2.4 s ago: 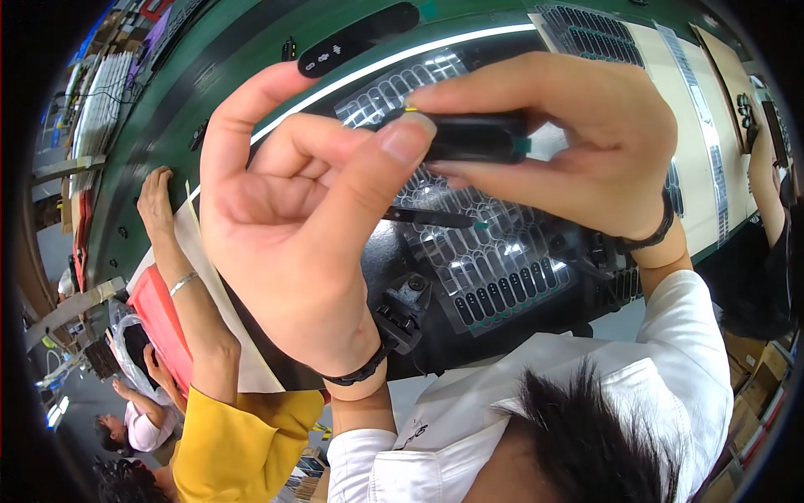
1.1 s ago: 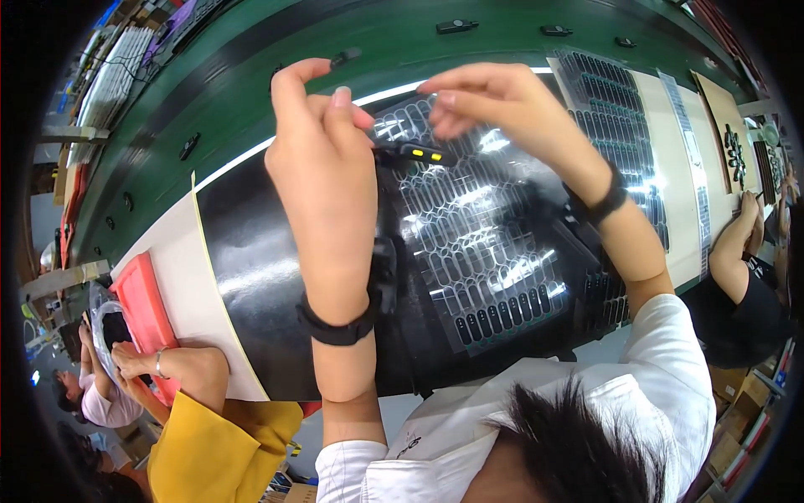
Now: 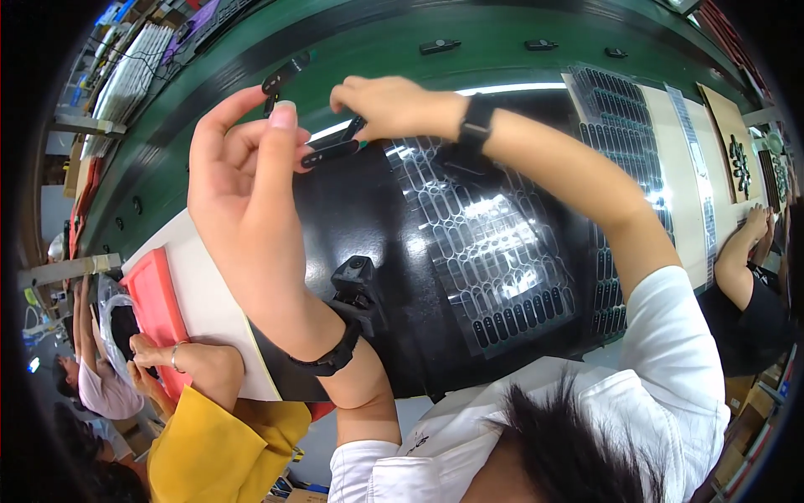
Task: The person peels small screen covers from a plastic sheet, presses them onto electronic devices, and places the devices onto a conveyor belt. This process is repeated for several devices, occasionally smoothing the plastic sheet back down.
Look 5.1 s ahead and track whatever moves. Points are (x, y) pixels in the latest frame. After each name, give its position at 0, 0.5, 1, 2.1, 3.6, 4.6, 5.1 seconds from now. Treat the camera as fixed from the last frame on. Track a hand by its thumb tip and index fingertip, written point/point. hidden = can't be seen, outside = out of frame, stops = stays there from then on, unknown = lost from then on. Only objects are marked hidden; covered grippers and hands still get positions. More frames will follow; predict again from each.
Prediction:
black device with yellow buttons: (350, 130) (230, 116) stops
black device with yellow buttons: (440, 47) (419, 51) (411, 112) (432, 144) (358, 33) stops
black device with yellow buttons: (540, 45) (540, 45) (540, 45) (540, 45) (414, 78) (441, 110) (427, 110)
black screen cover with green tab: (330, 153) (345, 146) (408, 135) (454, 151) hidden hidden hidden
black screen cover with green tab: (285, 73) (297, 70) (318, 62) (348, 48) (415, 103) (453, 117) hidden
left hand: (287, 107)/(265, 96) (304, 122)/(263, 95) (342, 162)/(278, 81) (400, 148)/(324, 59) (372, 106)/(365, 114) (388, 119)/(379, 130) (412, 102)/(407, 97)
right hand: (352, 132)/(348, 109) (409, 63)/(417, 41) (443, 108)/(429, 78) (479, 176)/(482, 117) (422, 98)/(410, 60) (454, 139)/(442, 85) (443, 102)/(429, 94)

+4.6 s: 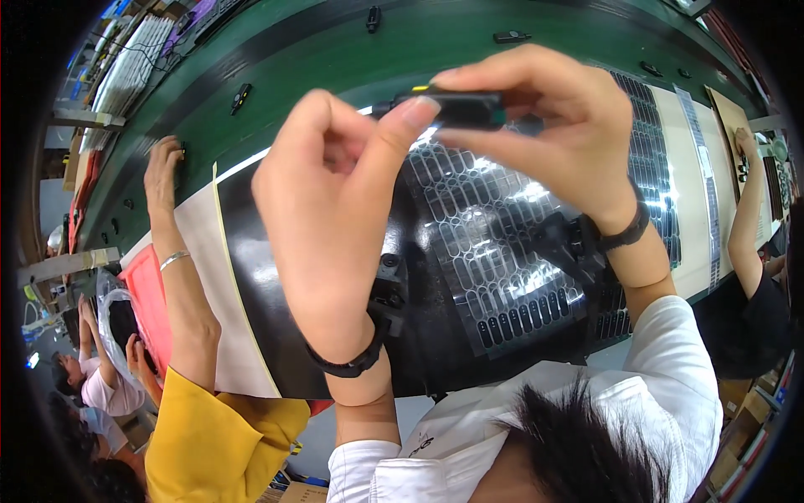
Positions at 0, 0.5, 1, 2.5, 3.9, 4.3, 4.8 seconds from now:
black device with yellow buttons: (446, 106) (430, 104) (355, 85) hidden hidden hidden hidden
clear plastic sheet of screen covers: (500, 258) (500, 258) (500, 258) (522, 317) (512, 319) (505, 302) (504, 287)
left hand: (388, 114)/(379, 126) (414, 96)/(410, 91) (413, 196)/(391, 186) (468, 295)/(460, 301) (513, 377)/(501, 339) (483, 377)/(463, 347) (365, 274)/(352, 241)
right hand: (459, 137)/(447, 79) (448, 97)/(433, 88) (607, 234)/(595, 208) (540, 287)/(539, 268) (532, 294)/(542, 273) (545, 281)/(541, 265) (558, 292)/(556, 277)

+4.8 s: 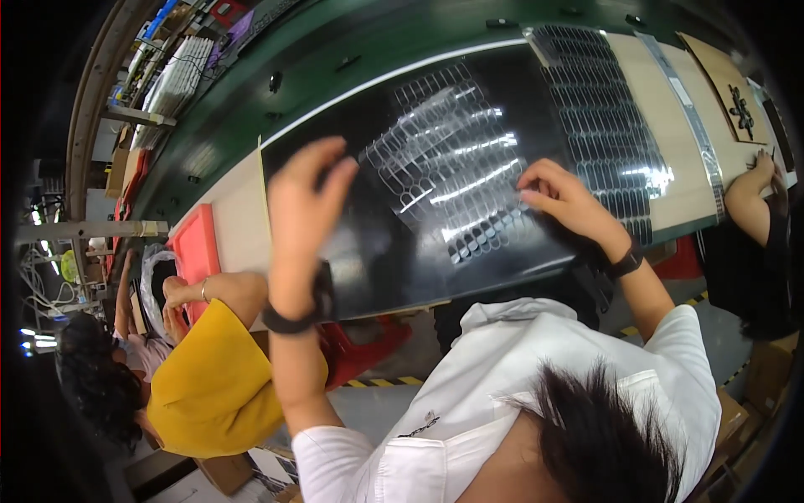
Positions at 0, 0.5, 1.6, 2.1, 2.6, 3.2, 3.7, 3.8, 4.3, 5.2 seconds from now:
black device with yellow buttons: (347, 62) (336, 71) (422, 99) hidden hidden (411, 66) (406, 54) (405, 55) (408, 57) (398, 65)
black screen cover with green tab: hidden hidden hidden hidden hidden (391, 76) (411, 57) (409, 58) (414, 61) (402, 67)
black screen cover with green tab: hidden hidden hidden hidden hidden (381, 107) (391, 98) (381, 98) (388, 104) (332, 89)
clear plastic sheet of screen covers: (462, 182) (439, 176) (461, 159) stops
left hand: (346, 168)/(339, 148) (336, 76)/(326, 72) (429, 106)/(418, 93) (448, 199)/(447, 187) (460, 212)/(459, 206) (359, 78)/(322, 43) (377, 47)/(348, 35) (376, 46)/(347, 34) (385, 57)/(346, 31) (381, 65)/(348, 35)
right hand: (527, 198)/(522, 185) (462, 137)/(460, 133) (465, 100)/(460, 63) (439, 129)/(434, 108) (453, 130)/(450, 109) (425, 78)/(414, 58) (429, 71)/(422, 35) (428, 75)/(422, 37) (430, 81)/(419, 43) (412, 64)/(403, 54)

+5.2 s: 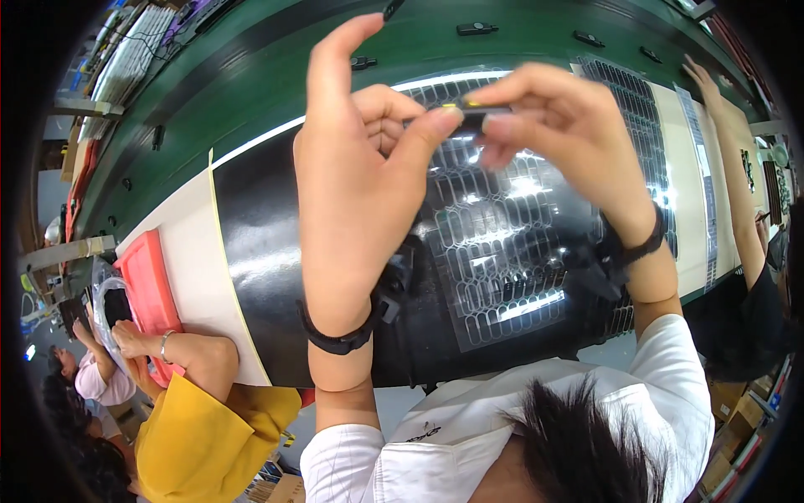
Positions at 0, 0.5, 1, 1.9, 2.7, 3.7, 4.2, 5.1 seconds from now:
black device with yellow buttons: (467, 117) hidden hidden (311, 65) (311, 65) (311, 65) hidden hidden
black device with yellow buttons: (362, 63) (328, 74) (329, 46) (395, 107) (405, 111) (359, 93) (270, 78) (270, 78)
black device with yellow buttons: (476, 29) (476, 29) (476, 29) (476, 29) (476, 29) (476, 29) (441, 36) (347, 71)
black screen cover with green tab: (347, 140) (303, 112) (322, 111) (403, 121) (415, 120) (368, 96) hidden hidden
black screen cover with green tab: (393, 8) (238, 48) (265, 33) (261, 27) (276, 27) (290, 19) (246, 84) (356, 80)
left hand: (442, 110)/(387, 34) (286, 106)/(238, 68) (285, 118)/(233, 59) (306, 136)/(239, 48) (329, 123)/(248, 49) (336, 102)/(311, 51) (202, 111)/(206, 107) (258, 86)/(263, 117)
right hand: (492, 123)/(475, 95) (332, 59)/(344, 38) (326, 62)/(331, 50) (418, 139)/(380, 79) (420, 160)/(391, 81) (394, 95)/(365, 70) (314, 64)/(324, 42) (382, 116)/(366, 39)

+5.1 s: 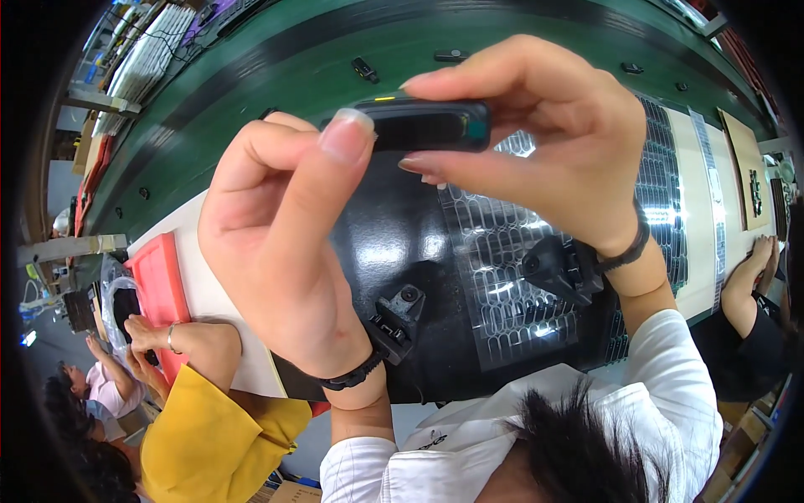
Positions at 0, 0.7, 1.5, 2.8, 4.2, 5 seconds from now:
black device with yellow buttons: (412, 119) (416, 130) (427, 57) (412, 68) stops
black device with yellow buttons: (452, 55) (452, 55) (452, 55) (528, 212) (495, 187) (495, 187)
black device with yellow buttons: hidden hidden hidden hidden (415, 61) (554, 164)
black screen cover with green tab: (421, 130) (440, 141) hidden hidden hidden hidden
black screen cover with green tab: hidden hidden hidden hidden (398, 173) (543, 177)
black screen cover with green tab: hidden hidden hidden hidden (326, 81) (476, 46)
left hand: (324, 128)/(328, 161) (366, 128)/(359, 168) (338, 126)/(336, 150) (529, 301)/(528, 287) (362, 187)/(300, 92) (505, 170)/(422, 39)
right hand: (435, 162)/(428, 84) (442, 161)/(426, 91) (435, 45)/(426, 48) (479, 201)/(487, 169) (415, 67)/(425, 51) (540, 209)/(547, 141)

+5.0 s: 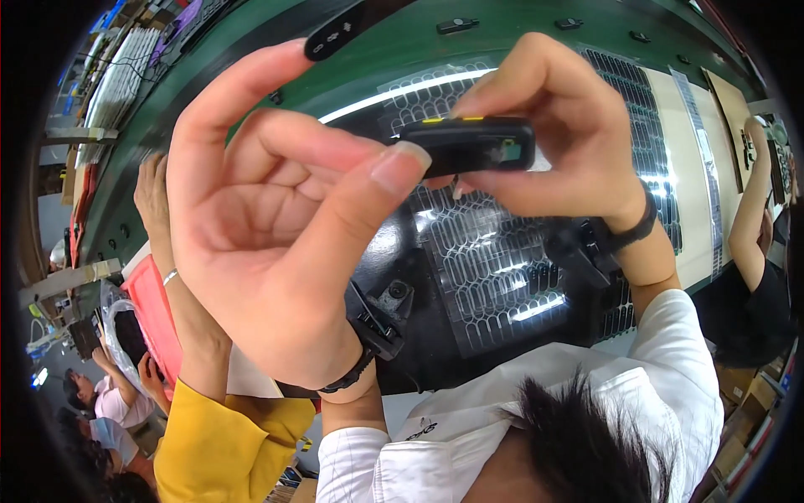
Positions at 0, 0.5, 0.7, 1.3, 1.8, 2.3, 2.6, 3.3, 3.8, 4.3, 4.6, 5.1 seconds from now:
black device with yellow buttons: (462, 138) (476, 149) (484, 152) (485, 154) (429, 123) (341, 50) (308, 29) stops
black device with yellow buttons: (457, 25) (457, 25) (457, 25) (457, 25) (457, 25) (457, 25) (306, 39) (382, 107) (323, 129) (359, 76) (345, 41) (345, 41)
black device with yellow buttons: (568, 23) (568, 23) (568, 23) (568, 23) (568, 23) (568, 23) (568, 23) (568, 23) (568, 23) (466, 27) (420, 36) (366, 54)
black screen cover with green tab: (465, 155) (484, 164) (492, 168) (499, 169) (438, 132) hidden hidden hidden hidden hidden hidden hidden
black screen cover with green tab: hidden hidden hidden hidden hidden hidden hidden (402, 113) (409, 133) hidden hidden hidden
black screen cover with green tab: (342, 28) (367, 26) (358, 19) (391, 31) (416, 37) (275, 40) (285, 25) (200, 30) (267, 46) (310, 61) (349, 84) (383, 99)
left hand: (398, 157)/(294, 37) (380, 164)/(280, 59) (394, 161)/(290, 49) (414, 160)/(320, 40) (411, 122)/(360, 40) (326, 101)/(275, 63) (329, 111)/(268, 54) (325, 116)/(216, 46) (369, 125)/(259, 16) (348, 113)/(308, 76) (351, 102)/(324, 95) (326, 99)/(317, 122)
right hand: (483, 190)/(474, 112) (497, 194)/(488, 127) (498, 197)/(493, 132) (499, 197)/(488, 129) (458, 154)/(437, 107) (377, 28)/(383, 5) (349, 54)/(352, 35) (407, 146)/(377, 81) (416, 155)/(381, 106) (386, 69)/(374, 69) (400, 25)/(398, 10) (391, 57)/(385, 48)

